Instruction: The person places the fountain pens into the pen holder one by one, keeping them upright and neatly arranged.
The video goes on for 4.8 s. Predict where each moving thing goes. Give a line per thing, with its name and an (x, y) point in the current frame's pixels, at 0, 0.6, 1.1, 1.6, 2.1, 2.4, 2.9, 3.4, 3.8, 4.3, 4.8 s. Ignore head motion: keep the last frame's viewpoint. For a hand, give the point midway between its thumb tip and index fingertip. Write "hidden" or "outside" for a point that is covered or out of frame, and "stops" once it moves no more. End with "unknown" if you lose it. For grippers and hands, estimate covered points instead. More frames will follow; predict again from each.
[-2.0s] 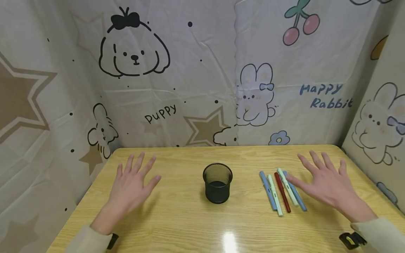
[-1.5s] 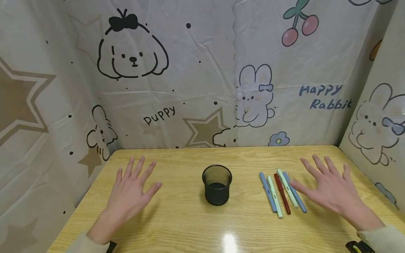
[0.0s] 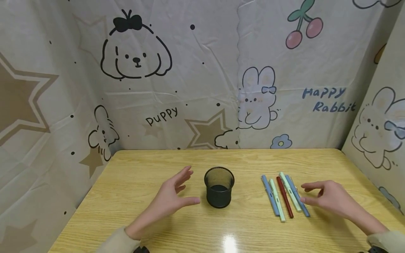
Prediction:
blue fountain pen: (298, 195) (298, 195) (298, 195) (299, 195) (303, 195) (304, 195) (307, 195) (309, 195) (309, 196) (310, 196) (314, 197)
left hand: (195, 179) (210, 179) (213, 179) (214, 178) stops
right hand: (297, 190) (295, 191) (295, 191) (295, 192) (299, 191) (301, 191) (303, 191) (305, 192) (303, 193) (304, 194) (308, 194)

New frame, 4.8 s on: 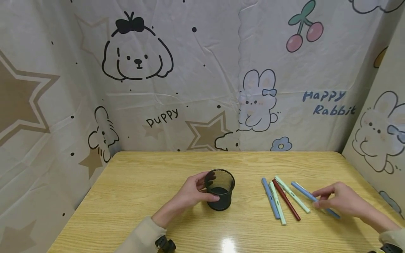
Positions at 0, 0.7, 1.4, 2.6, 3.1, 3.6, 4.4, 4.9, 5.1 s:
blue fountain pen: (315, 200) (298, 188) (273, 178) (248, 171) (243, 170) (239, 169) (229, 167) (225, 170) (224, 171)
right hand: (309, 197) (292, 186) (269, 175) (246, 169) (240, 168) (237, 169) (227, 166) (223, 169) (222, 170)

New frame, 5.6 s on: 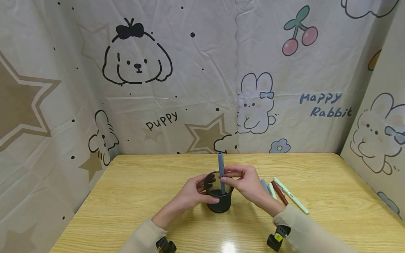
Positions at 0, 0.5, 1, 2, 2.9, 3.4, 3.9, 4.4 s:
blue fountain pen: (222, 175) (216, 184) (219, 188) stops
pale green fountain pen: (291, 195) (291, 195) (291, 195) (291, 195) (292, 195) (298, 196) stops
right hand: (221, 173) (218, 177) (240, 170) (291, 192) (286, 194) (294, 196) stops

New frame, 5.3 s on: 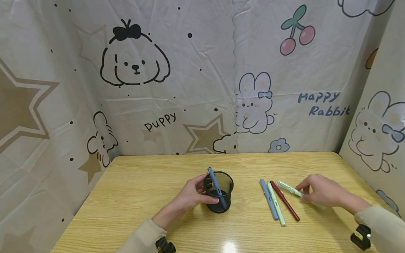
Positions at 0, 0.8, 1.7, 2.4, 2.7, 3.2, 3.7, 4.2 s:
pale green fountain pen: (301, 195) (290, 187) (266, 181) (246, 175) (240, 170) (229, 168) (219, 175) (217, 180)
right hand: (295, 193) (284, 184) (262, 179) (243, 174) (237, 170) (226, 168) (217, 175) (215, 179)

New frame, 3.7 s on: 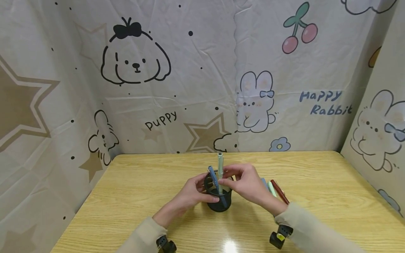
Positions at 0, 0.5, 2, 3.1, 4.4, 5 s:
pale green fountain pen: (220, 174) (218, 179) (216, 188) stops
dark red fountain pen: (284, 198) (284, 198) (284, 198) (284, 198) (293, 201) (295, 201)
right hand: (218, 175) (216, 178) (268, 174) (284, 198) (288, 200) (289, 199)

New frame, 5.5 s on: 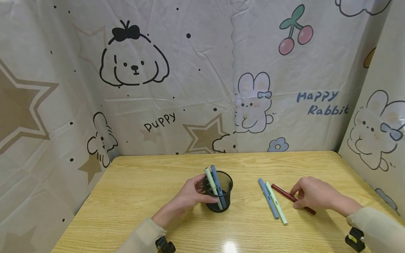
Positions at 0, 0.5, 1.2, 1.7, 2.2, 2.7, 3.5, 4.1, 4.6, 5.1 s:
dark red fountain pen: (294, 199) (295, 198) (291, 193) (285, 190) (273, 186) (259, 180) (240, 169) (233, 164) (227, 166) (224, 172)
right hand: (288, 200) (288, 198) (286, 192) (279, 188) (267, 183) (254, 179) (237, 169) (229, 164) (224, 165) (222, 171)

